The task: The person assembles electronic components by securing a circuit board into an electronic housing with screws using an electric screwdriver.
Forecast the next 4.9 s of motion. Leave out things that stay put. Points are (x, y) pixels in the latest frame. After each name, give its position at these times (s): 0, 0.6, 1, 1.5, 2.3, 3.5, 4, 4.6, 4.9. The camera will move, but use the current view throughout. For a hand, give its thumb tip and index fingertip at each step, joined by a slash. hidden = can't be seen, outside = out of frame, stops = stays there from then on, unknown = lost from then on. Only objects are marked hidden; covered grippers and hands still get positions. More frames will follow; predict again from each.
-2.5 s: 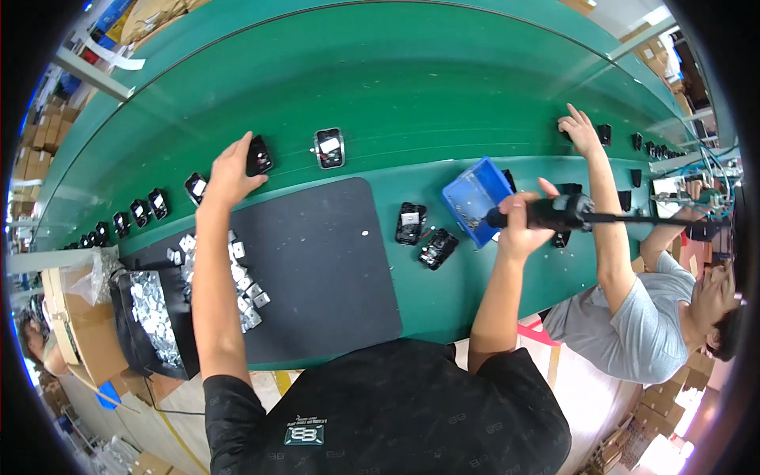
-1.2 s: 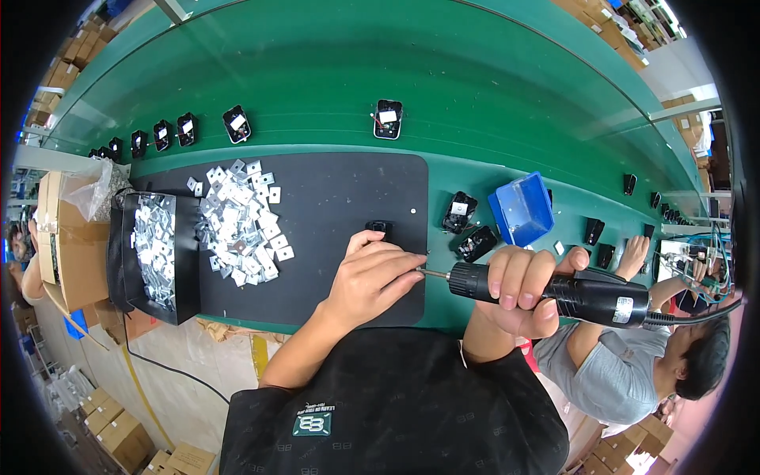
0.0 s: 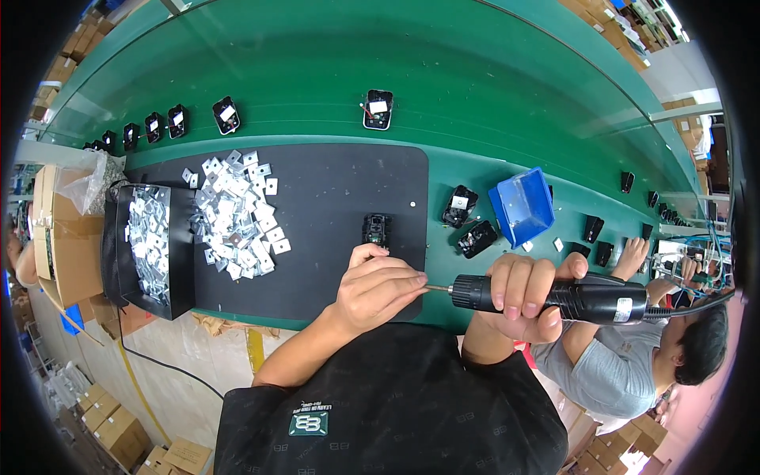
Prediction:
black electric screwdriver: (549, 297) (535, 287) (543, 271) (537, 272) (534, 270) (493, 256) (565, 271) (488, 257) (475, 259)
black housing with circuit board: (376, 230) (376, 230) (376, 230) (376, 230) (381, 235) (385, 242) stops
small square metal plate: hidden hidden hidden (287, 238) (376, 226) (388, 239) (381, 239) stops
left hand: (423, 290)/(420, 282) (418, 289)/(418, 265) (240, 244)/(232, 239) (288, 248)/(282, 238) (379, 236)/(373, 219) (377, 238)/(384, 218) (380, 242)/(387, 222) (379, 269)/(377, 208) (386, 266)/(380, 214)
right hand: (551, 322)/(582, 265) (543, 305)/(567, 245) (549, 284)/(568, 229) (539, 284)/(558, 230) (524, 281)/(543, 230) (455, 251)/(488, 220) (569, 279)/(596, 241) (443, 249)/(479, 220) (426, 250)/(464, 224)

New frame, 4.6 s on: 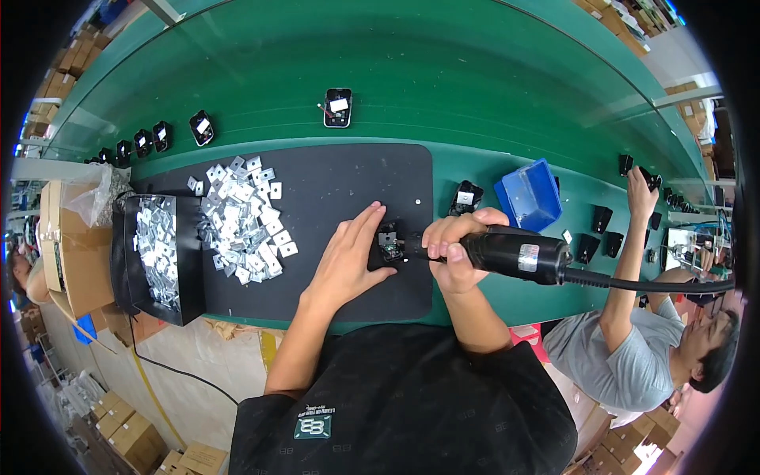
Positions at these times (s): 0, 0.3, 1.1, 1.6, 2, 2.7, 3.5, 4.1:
black electric screwdriver: (493, 252) (479, 254) (477, 251) (475, 238) (600, 283) (585, 234) (606, 260) (600, 277)
black housing with circuit board: (389, 243) (387, 243) (388, 242) (391, 238) (396, 127) (387, 120) stops
black housing with circuit board: (483, 232) (483, 232) (483, 232) (483, 232) (483, 232) (467, 257) (394, 256) (394, 256)
small square metal plate: (387, 239) (387, 236) (390, 237) (391, 233) (394, 121) hidden hidden hidden
left hand: (387, 268)/(381, 208) (393, 265)/(385, 213) (392, 264)/(390, 215) (394, 262)/(393, 212) (387, 149)/(394, 97) (451, 278)/(480, 242) (280, 247)/(275, 240) (285, 256)/(276, 244)
right hand: (447, 245)/(483, 214) (430, 247)/(467, 219) (426, 244)/(459, 221) (427, 242)/(462, 200) (593, 273)/(626, 250) (570, 210)/(595, 207) (607, 247)/(635, 234) (602, 268)/(632, 244)

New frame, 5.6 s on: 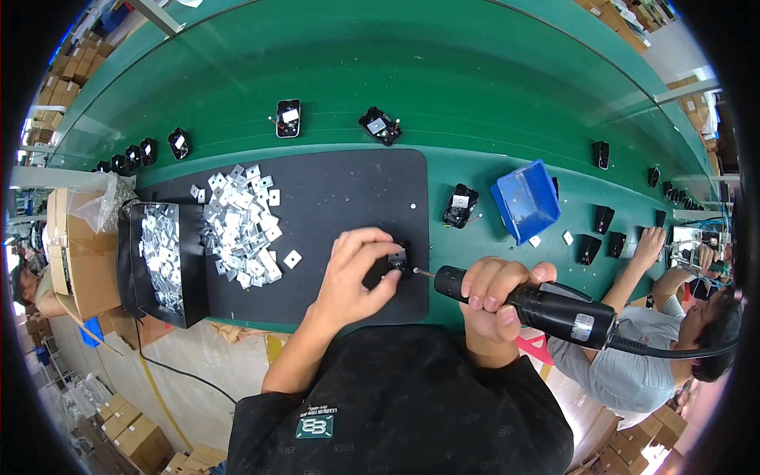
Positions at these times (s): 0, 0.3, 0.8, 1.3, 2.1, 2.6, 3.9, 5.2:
black electric screwdriver: (525, 302) (529, 307) (531, 305) (526, 298) (521, 296) (509, 302) (476, 268) (560, 168)
black housing with circuit board: (397, 260) (397, 252) (397, 252) (397, 252) (397, 252) (397, 252) (405, 259) (405, 117)
left hand: (392, 271)/(395, 246) (414, 289)/(413, 271) (413, 291)/(413, 278) (415, 282)/(412, 269) (413, 281)/(408, 271) (412, 281)/(404, 269) (408, 281)/(408, 235) (375, 246)/(373, 230)
right hand: (504, 315)/(539, 267) (519, 330)/(554, 276) (523, 328)/(554, 274) (516, 323)/(544, 270) (503, 314)/(532, 259) (482, 317)/(516, 265) (423, 265)/(450, 246) (535, 163)/(558, 151)

